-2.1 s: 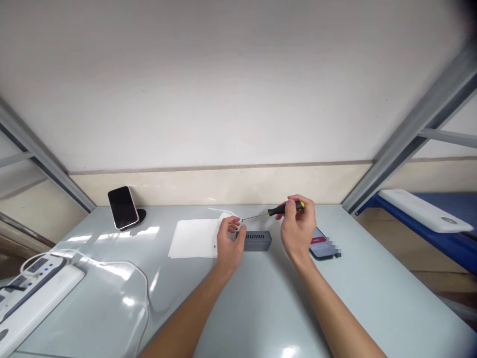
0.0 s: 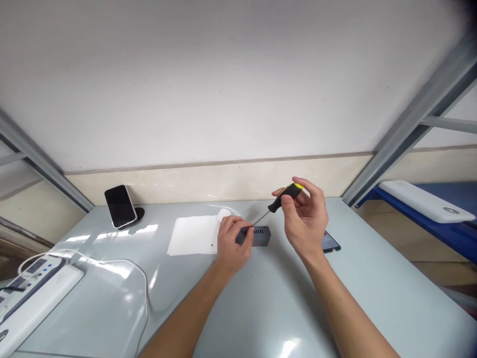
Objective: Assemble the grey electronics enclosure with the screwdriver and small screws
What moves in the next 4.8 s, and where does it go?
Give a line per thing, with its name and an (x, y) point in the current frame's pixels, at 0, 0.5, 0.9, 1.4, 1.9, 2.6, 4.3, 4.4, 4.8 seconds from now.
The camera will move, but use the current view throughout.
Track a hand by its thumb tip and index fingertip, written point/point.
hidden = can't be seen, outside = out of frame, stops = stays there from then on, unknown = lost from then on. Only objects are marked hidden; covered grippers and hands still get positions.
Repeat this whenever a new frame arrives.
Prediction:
black and yellow screwdriver: (277, 204) (286, 204) (282, 205) (284, 202) (276, 200) (277, 201) (229, 228) (240, 220) (283, 209)
small dark screw: (252, 227) (264, 228) (263, 227) (264, 227) (263, 229) (263, 229) hidden hidden hidden
small dark screw: (212, 245) (212, 245) (212, 245) (212, 245) (212, 245) (212, 245) (210, 241) (214, 235) (249, 225)
left hand: (249, 229)/(252, 228) (250, 227)/(244, 217) (248, 226)/(247, 219) (247, 224)/(249, 224) (247, 225)/(250, 227) (247, 225)/(250, 228) unknown
right hand: (284, 196)/(291, 182) (288, 194)/(296, 181) (283, 195)/(291, 183) (293, 187)/(284, 178) (280, 181)/(273, 183) (287, 180)/(277, 180) (232, 222)/(230, 222) (247, 210)/(245, 213) (298, 190)/(293, 200)

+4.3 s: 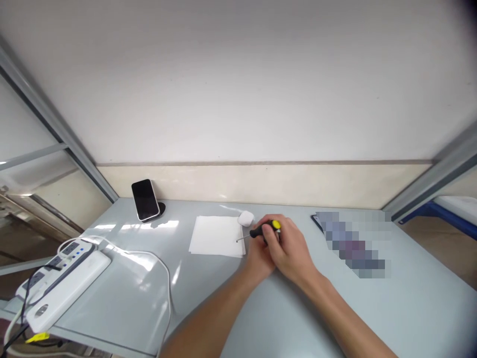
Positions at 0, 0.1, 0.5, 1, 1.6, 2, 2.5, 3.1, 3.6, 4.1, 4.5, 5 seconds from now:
black and yellow screwdriver: (259, 231) (272, 223) (322, 215) (320, 214) (320, 215) (319, 215) (309, 212) (299, 214) (296, 215) (275, 205) (271, 199) (276, 203)
small dark screw: (237, 242) (241, 236) (278, 230) (278, 229) (278, 230) (277, 231) (272, 224) stops
right hand: (264, 225)/(260, 224) (282, 213)/(277, 216) (343, 196)/(333, 207) (340, 197)/(332, 207) (339, 197)/(330, 206) (334, 201)/(331, 196) (325, 204)/(330, 196) (311, 208)/(317, 196) (307, 208)/(309, 196) (274, 194)/(276, 189) (275, 180)/(265, 188) (281, 177)/(269, 191)

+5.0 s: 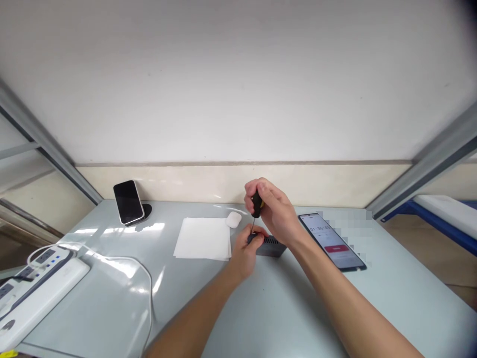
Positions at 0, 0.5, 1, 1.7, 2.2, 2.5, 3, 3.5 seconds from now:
black and yellow screwdriver: (256, 208) (251, 212) (257, 209) (258, 203) (255, 205) (264, 198) (262, 205) (266, 208)
left hand: (261, 236)/(265, 238) (263, 233)/(255, 233) (264, 233)/(252, 237) (265, 231)/(253, 237) (265, 232)/(251, 237) (266, 231)/(251, 237) (262, 232)/(254, 232) (264, 232)/(251, 237)
right hand: (260, 181)/(251, 195) (251, 186)/(241, 200) (258, 186)/(255, 194) (261, 181)/(246, 194) (262, 179)/(248, 185) (258, 187)/(258, 190) (252, 197)/(255, 201) (259, 192)/(264, 198)

